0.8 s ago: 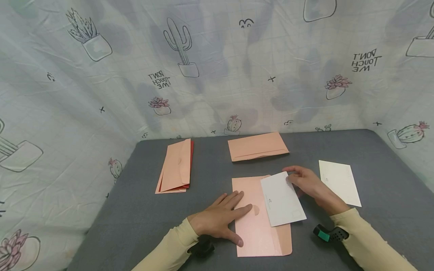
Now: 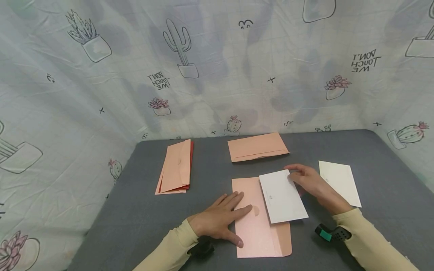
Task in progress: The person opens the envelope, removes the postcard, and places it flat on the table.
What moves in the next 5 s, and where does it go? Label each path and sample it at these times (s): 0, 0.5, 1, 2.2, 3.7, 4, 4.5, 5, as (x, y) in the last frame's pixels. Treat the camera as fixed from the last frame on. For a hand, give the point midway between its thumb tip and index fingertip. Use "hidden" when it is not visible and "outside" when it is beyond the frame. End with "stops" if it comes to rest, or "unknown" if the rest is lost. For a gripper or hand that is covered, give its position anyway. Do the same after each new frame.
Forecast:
white postcard: (283, 196) (283, 193) (287, 190) (302, 176) (322, 168) (324, 168) (328, 171) (331, 172)
right hand: (286, 173) (287, 170) (292, 166) (311, 154) (334, 149) (336, 149) (339, 152) (344, 155)

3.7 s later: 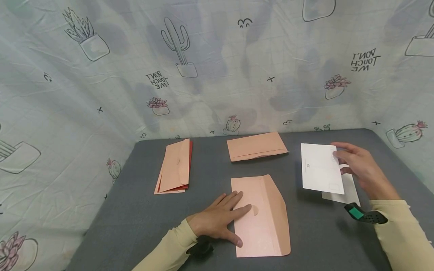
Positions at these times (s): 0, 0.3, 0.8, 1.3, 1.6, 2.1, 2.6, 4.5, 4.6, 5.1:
white postcard: (321, 168) (323, 168) (327, 171) (330, 171) (329, 172) (330, 173) (328, 175) stops
right hand: (333, 148) (335, 149) (338, 151) (343, 155) (343, 156) (343, 158) (341, 159) (341, 165) stops

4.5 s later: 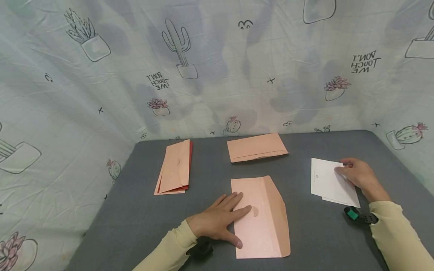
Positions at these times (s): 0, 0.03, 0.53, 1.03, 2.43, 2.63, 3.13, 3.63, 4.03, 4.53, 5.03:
right hand: (341, 167) (341, 167) (342, 165) (341, 158) (305, 160) (302, 162) (292, 168) (280, 179) (275, 189) (271, 191) (269, 192)

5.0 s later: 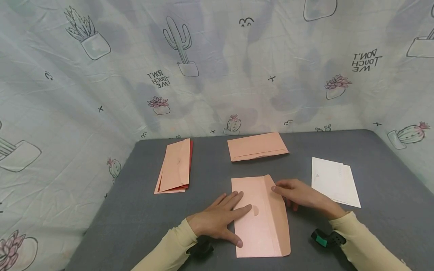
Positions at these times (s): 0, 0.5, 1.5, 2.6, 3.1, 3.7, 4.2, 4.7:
pink envelope: (260, 216) (260, 215) (260, 215) (262, 212) (268, 200) (269, 183) (263, 164) (253, 147)
right hand: (270, 191) (269, 192) (271, 192) (273, 190) (282, 179) (289, 165) (288, 156) (278, 145)

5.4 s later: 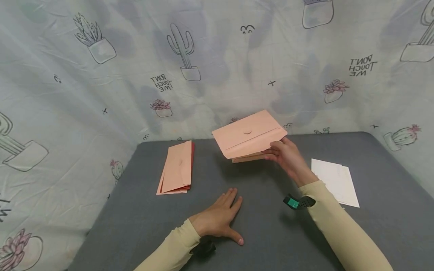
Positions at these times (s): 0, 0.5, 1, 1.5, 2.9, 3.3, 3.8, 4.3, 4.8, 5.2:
pink envelope: (250, 134) (256, 136) (260, 143) (258, 145) stops
right hand: (270, 139) (274, 139) (274, 143) (269, 148) (279, 148) (262, 149) (279, 177) (286, 187) stops

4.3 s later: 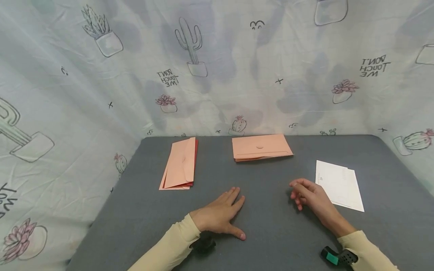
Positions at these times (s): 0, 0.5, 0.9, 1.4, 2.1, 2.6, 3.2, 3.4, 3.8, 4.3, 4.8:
pink envelope: (181, 163) (181, 163) (181, 163) (181, 162) (181, 161) (179, 160) (187, 162) (188, 161) (191, 156) (199, 156) (206, 159)
left hand: (244, 218) (220, 172) (183, 154) (177, 162) (171, 162) (167, 161) (172, 164) (173, 163) (175, 158) (183, 159) (189, 163)

